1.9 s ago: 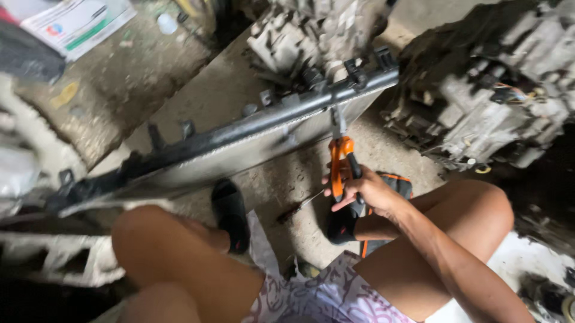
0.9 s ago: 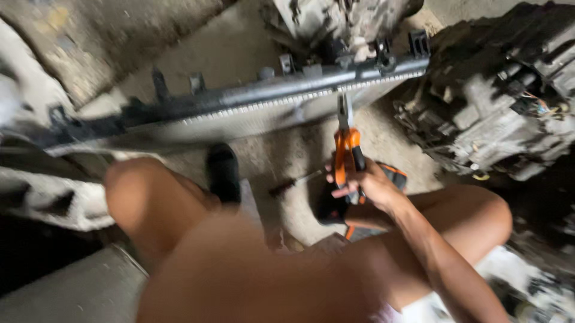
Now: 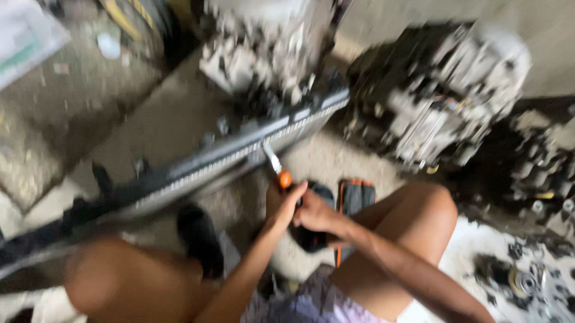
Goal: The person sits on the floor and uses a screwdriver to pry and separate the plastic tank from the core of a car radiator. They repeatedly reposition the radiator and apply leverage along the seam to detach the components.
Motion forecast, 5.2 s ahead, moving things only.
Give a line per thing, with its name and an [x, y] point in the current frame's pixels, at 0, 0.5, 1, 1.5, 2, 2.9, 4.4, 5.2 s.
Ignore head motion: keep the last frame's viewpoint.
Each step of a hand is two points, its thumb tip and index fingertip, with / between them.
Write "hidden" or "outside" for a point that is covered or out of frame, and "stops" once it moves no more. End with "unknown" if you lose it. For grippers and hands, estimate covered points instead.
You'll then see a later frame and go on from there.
left hand: [305, 183]/[294, 183] [301, 185]/[290, 181] [297, 181]/[293, 180] [293, 184]/[286, 177] [291, 180]/[286, 180] [298, 177]/[293, 171] [305, 176]/[299, 172] [304, 182]/[295, 181]
right hand: [295, 216]/[287, 198] [291, 217]/[285, 200] [286, 211]/[288, 186] [285, 215]/[281, 195] [282, 211]/[283, 194] [286, 210]/[284, 188] [295, 210]/[296, 188] [297, 220]/[294, 200]

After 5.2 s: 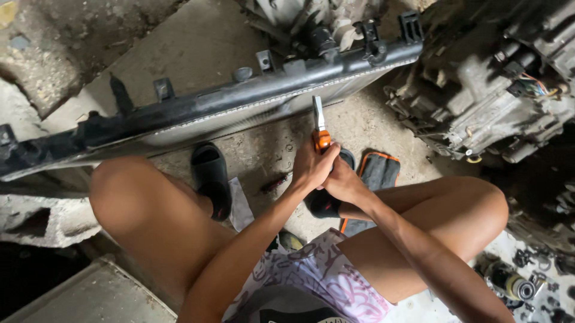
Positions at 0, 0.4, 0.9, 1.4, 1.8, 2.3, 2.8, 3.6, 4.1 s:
orange-handled pliers: [322, 139] [299, 148] [299, 175] [300, 205] [282, 198] [295, 190] [288, 194] [280, 202] [286, 201]
left hand: [336, 144]/[326, 141] [314, 154]/[305, 152] [243, 118]/[209, 95] [196, 126]/[195, 86] [242, 119]/[227, 74] [235, 116]/[220, 77] [344, 72]/[346, 49] [307, 156]/[306, 146] [233, 128]/[230, 87]
right hand: [318, 183]/[318, 160] [299, 189]/[298, 170] [323, 193]/[324, 182] [321, 214]/[321, 213] [304, 213]/[305, 208] [311, 206]/[311, 202] [307, 208]/[302, 201] [298, 212]/[297, 208] [308, 212]/[294, 201]

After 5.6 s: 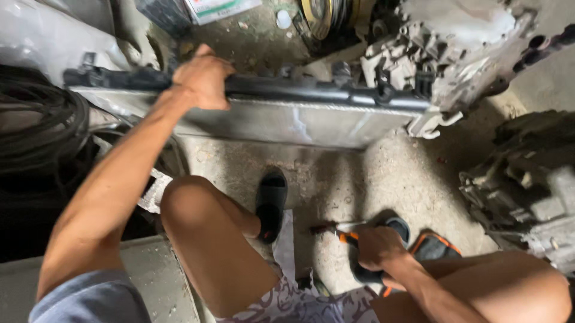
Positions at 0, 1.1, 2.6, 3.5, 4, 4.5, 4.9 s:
car radiator: [252, 108] [238, 113] [213, 105] stops
long black plastic radiator tank: [544, 49] [544, 49] [544, 49] [544, 49] [544, 49] [552, 45] [564, 38]
left hand: [224, 107]/[231, 80] [228, 121]/[230, 73] [333, 209]/[337, 187] [339, 224]/[344, 206] [339, 202]/[344, 189] [343, 210]/[348, 195] [346, 200]/[353, 180]
right hand: [366, 251]/[359, 240] [374, 256]/[374, 254] [438, 304]/[457, 307] outside/[572, 158] outside unknown

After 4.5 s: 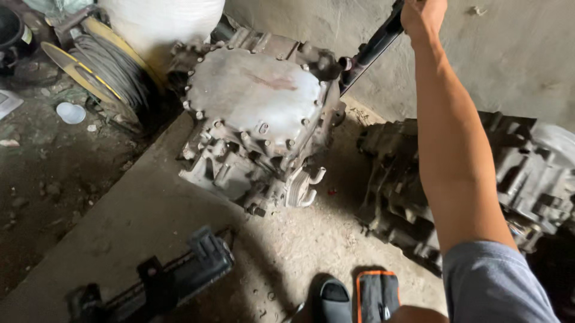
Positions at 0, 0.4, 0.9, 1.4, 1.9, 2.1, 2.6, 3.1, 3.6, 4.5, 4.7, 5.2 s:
long black plastic radiator tank: [387, 165] [411, 231] hidden outside outside outside outside outside outside outside outside outside
red and black screwdriver: outside outside outside outside [276, 321] outside [278, 322] [389, 266] outside [356, 322] [267, 300] outside

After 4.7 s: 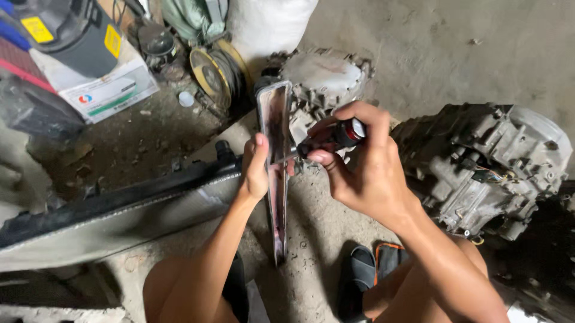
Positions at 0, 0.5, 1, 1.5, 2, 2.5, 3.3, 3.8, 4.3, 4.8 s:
long black plastic radiator tank: [277, 161] [269, 165] [263, 163] [272, 160] [270, 161] [279, 161] [278, 176] [279, 177] [284, 186] [281, 185]
red and black screwdriver: [323, 142] [294, 191] [311, 210] [303, 190] [301, 203] [321, 209] [316, 215] [303, 236] [308, 232] [303, 235]
left hand: [259, 139]/[284, 145] [247, 143]/[277, 148] [241, 139]/[277, 157] [247, 140]/[281, 148] [246, 136]/[280, 150] [250, 145]/[288, 159] [248, 148]/[278, 146] [253, 148]/[282, 149] [257, 151]/[285, 156] [249, 154]/[280, 159]
right hand: [313, 147]/[349, 114] [291, 196]/[298, 172] [296, 205]/[309, 187] [297, 198]/[305, 176] [295, 210]/[302, 192] [317, 214]/[311, 198] [315, 226]/[317, 208] [315, 244]/[300, 227] [316, 239]/[308, 225] [314, 248]/[303, 227]

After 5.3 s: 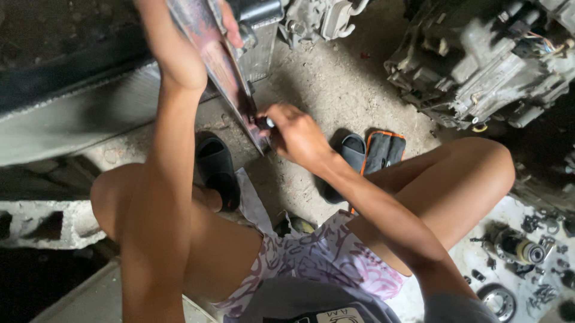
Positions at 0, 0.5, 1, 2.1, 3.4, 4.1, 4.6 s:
long black plastic radiator tank: [218, 61] [210, 59] [209, 71] [191, 85] [182, 15] [186, 20] outside
red and black screwdriver: [263, 122] [263, 129] [274, 140] [285, 193] [268, 93] [234, 69] [222, 54]
left hand: outside/[211, 18] outside/[206, 14] outside/[187, 23] [201, 114]/[204, 93] outside outside outside
right hand: [275, 141]/[264, 120] [278, 143]/[264, 117] [274, 148]/[275, 131] [280, 176]/[282, 174] [279, 129]/[279, 114] [247, 107]/[247, 66] [238, 99]/[237, 56]

